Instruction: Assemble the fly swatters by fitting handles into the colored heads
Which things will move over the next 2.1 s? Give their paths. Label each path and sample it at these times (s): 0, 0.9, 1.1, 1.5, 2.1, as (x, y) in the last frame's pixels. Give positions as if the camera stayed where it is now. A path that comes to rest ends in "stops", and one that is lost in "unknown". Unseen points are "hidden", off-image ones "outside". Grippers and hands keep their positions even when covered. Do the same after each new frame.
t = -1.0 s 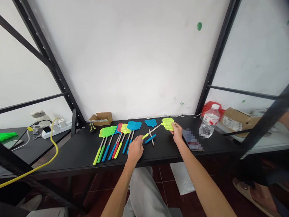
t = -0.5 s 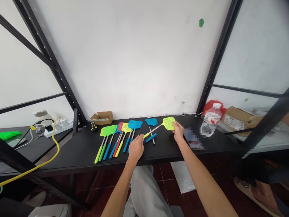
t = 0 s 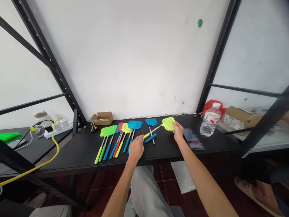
yellow-green fly swatter: (161, 125) (159, 129) stops

